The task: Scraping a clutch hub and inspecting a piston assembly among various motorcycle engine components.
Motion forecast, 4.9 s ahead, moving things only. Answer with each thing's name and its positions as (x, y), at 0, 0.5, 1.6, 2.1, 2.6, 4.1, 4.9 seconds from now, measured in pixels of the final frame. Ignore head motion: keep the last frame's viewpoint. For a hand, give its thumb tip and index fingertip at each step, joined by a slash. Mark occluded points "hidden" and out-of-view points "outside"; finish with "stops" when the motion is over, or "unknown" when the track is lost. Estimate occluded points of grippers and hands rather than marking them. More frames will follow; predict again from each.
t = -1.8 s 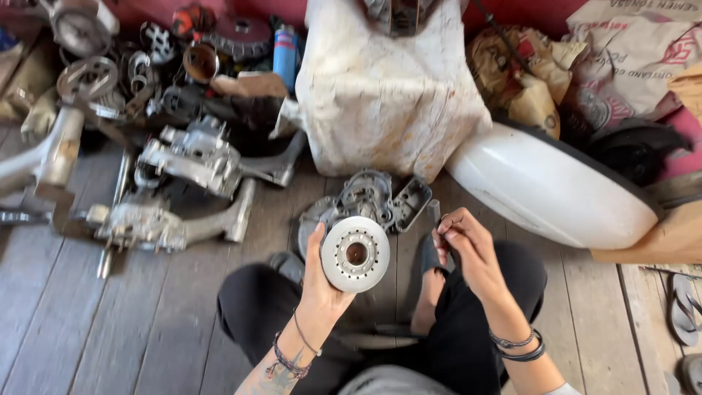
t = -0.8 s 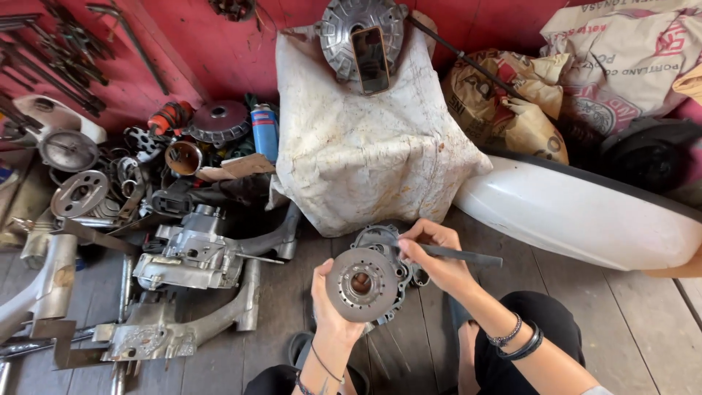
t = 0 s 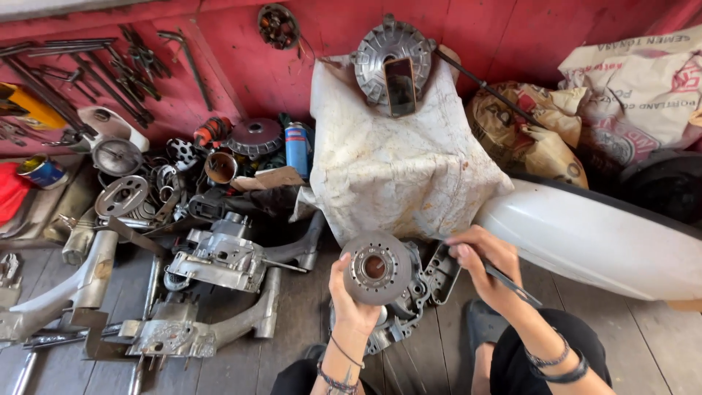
round metal clutch hub: (375, 268) (368, 272) (400, 290) (395, 285) (371, 271) (377, 275) (378, 277)
long gray scraping stick: (489, 271) (434, 283) (444, 264) (445, 266) (432, 288) (433, 296) (439, 284)
left hand: (347, 255)/(365, 249) (330, 263)/(358, 252) (385, 285)/(406, 285) (375, 280)/(394, 266) (342, 256)/(359, 251) (361, 261)/(370, 263) (363, 263)/(369, 266)
right hand: (464, 246)/(448, 245) (442, 287)/(435, 280) (414, 281)/(426, 269) (420, 267)/(431, 265) (408, 287)/(421, 290) (407, 294)/(423, 299) (416, 279)/(426, 284)

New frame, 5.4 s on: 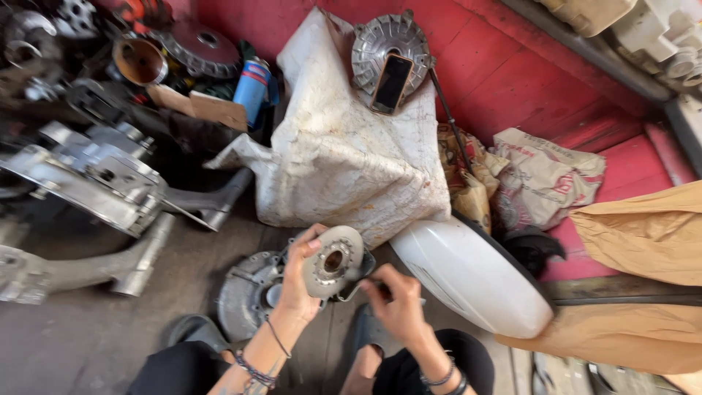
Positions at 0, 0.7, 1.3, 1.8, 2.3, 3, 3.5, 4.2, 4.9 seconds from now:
round metal clutch hub: (333, 261) (331, 266) (333, 263) (326, 260) (321, 259) (341, 269) (328, 291) (336, 285) (340, 290)
long gray scraping stick: (383, 289) (371, 299) (381, 286) (364, 300) (369, 297) (369, 293) (382, 287) (359, 298) (364, 302)
left hand: (320, 243)/(329, 244) (319, 246)/(328, 244) (315, 249)/(327, 248) (307, 246)/(319, 241) (299, 245)/(312, 234) (334, 253)/(348, 244) (331, 259)/(338, 265) (345, 254)/(341, 267) (348, 260)/(344, 268)
right hand: (362, 282)/(370, 287) (350, 292)/(365, 296) (362, 280)/(371, 284) (344, 298)/(354, 301) (348, 295)/(358, 296) (345, 288)/(356, 293) (357, 281)/(365, 284) (340, 294)/(349, 298) (342, 298)/(351, 301)

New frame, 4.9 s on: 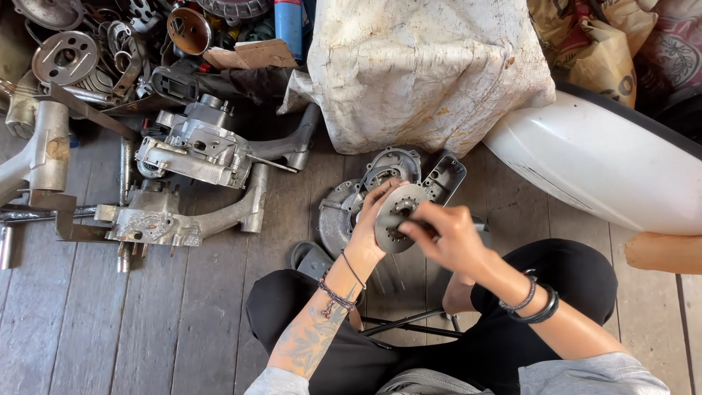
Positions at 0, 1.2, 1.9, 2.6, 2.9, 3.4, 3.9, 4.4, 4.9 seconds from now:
round metal clutch hub: (401, 218) (374, 202) (379, 205) (373, 203) (375, 208) (385, 211) (389, 209) (395, 210) (400, 211)
long gray scraping stick: (432, 227) (423, 230) (415, 240) (436, 217) (445, 202) (450, 202) (445, 208) (442, 207) (431, 219)
left hand: (405, 186)/(403, 196) (353, 166)/(359, 177) (365, 171)/(365, 185) (357, 164)/(364, 175) (363, 167)/(368, 185) (379, 172)/(378, 186) (383, 172)/(382, 183) (392, 171)/(391, 184) (403, 173)/(400, 182)
right hand: (407, 226)/(417, 227) (400, 229)/(412, 233) (392, 241)/(406, 245) (412, 215)/(423, 219) (426, 195)/(431, 203) (429, 192)/(433, 196) (422, 199)/(430, 204) (422, 197)/(429, 204) (411, 213)/(422, 215)

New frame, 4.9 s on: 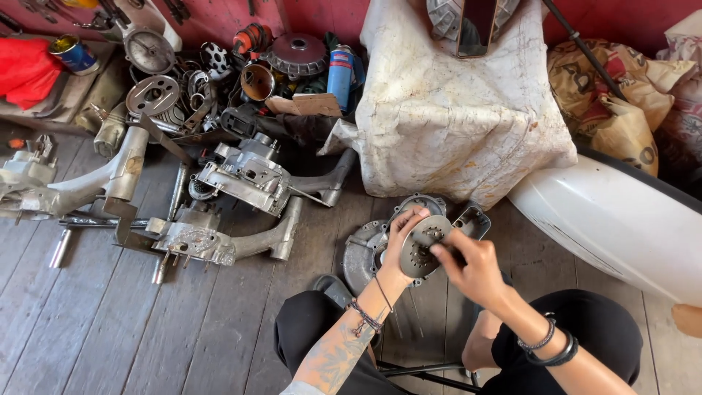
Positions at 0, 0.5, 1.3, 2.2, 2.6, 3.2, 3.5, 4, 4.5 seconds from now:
round metal clutch hub: (426, 246) (428, 249) (429, 248) (425, 252) (422, 250) (422, 247) (421, 246) (421, 247) (403, 230)
long gray scraping stick: (454, 256) (466, 245) (448, 274) (461, 259) (468, 263) (460, 250) (456, 258) (443, 266) (444, 263)
left hand: (431, 211)/(427, 219) (435, 215)/(434, 226) (437, 216)/(433, 223) (438, 220)/(435, 229) (432, 221)/(429, 229) (432, 214)/(428, 227) (431, 215)/(428, 224) (426, 215)/(426, 223) (405, 199)/(407, 208)
right hand: (435, 248)/(445, 252) (449, 235)/(454, 244) (424, 266)/(434, 272) (436, 249)/(444, 256) (429, 255)/(442, 261) (439, 241)/(448, 250) (433, 251)/(442, 257) (423, 261)/(434, 265) (426, 262)/(438, 266)

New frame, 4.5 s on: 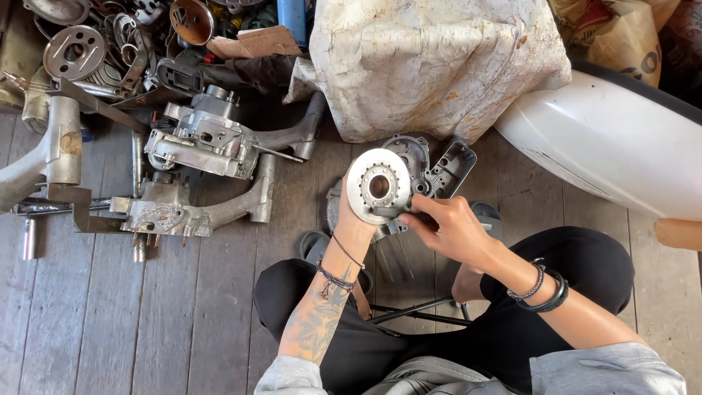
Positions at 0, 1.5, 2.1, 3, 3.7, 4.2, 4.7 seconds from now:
round metal clutch hub: (378, 187) (390, 192) (392, 194) (411, 213) stops
long gray scraping stick: (426, 217) (422, 231) (422, 234) (462, 182) (461, 185) (461, 191) (455, 195)
left hand: (377, 151)/(381, 161) (383, 159)/(382, 172) (387, 162)/(387, 171) (422, 176)/(424, 188) stops
right hand: (406, 218)/(419, 221) (397, 227)/(409, 232) (395, 233)/(404, 237) (433, 196)/(442, 186) (429, 203)/(440, 192) (422, 209)/(436, 199) (418, 215)/(432, 206)

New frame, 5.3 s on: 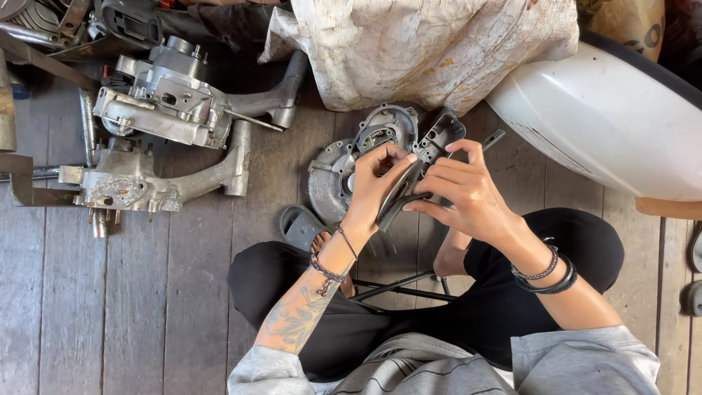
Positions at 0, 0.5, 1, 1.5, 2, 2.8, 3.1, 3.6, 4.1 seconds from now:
round metal clutch hub: (399, 192) (398, 190) (387, 179) (378, 180) (374, 180) (383, 184) (384, 186) (385, 184) (372, 178)
long gray scraping stick: (443, 177) (435, 184) (439, 181) (450, 171) (456, 165) (446, 177) stops
left hand: (415, 154)/(413, 165) (412, 152)/(408, 162) (386, 146)/(384, 146) (374, 150)/(374, 147) (362, 148)/(363, 144) (384, 155)/(385, 150) (384, 156)/(383, 151) (385, 155)/(382, 153) (374, 151)/(372, 148)
right hand: (404, 202)/(419, 194) (399, 209)/(414, 198) (405, 205)/(419, 194) (418, 189)/(431, 178) (420, 178)/(433, 168) (416, 174)/(422, 175) stops

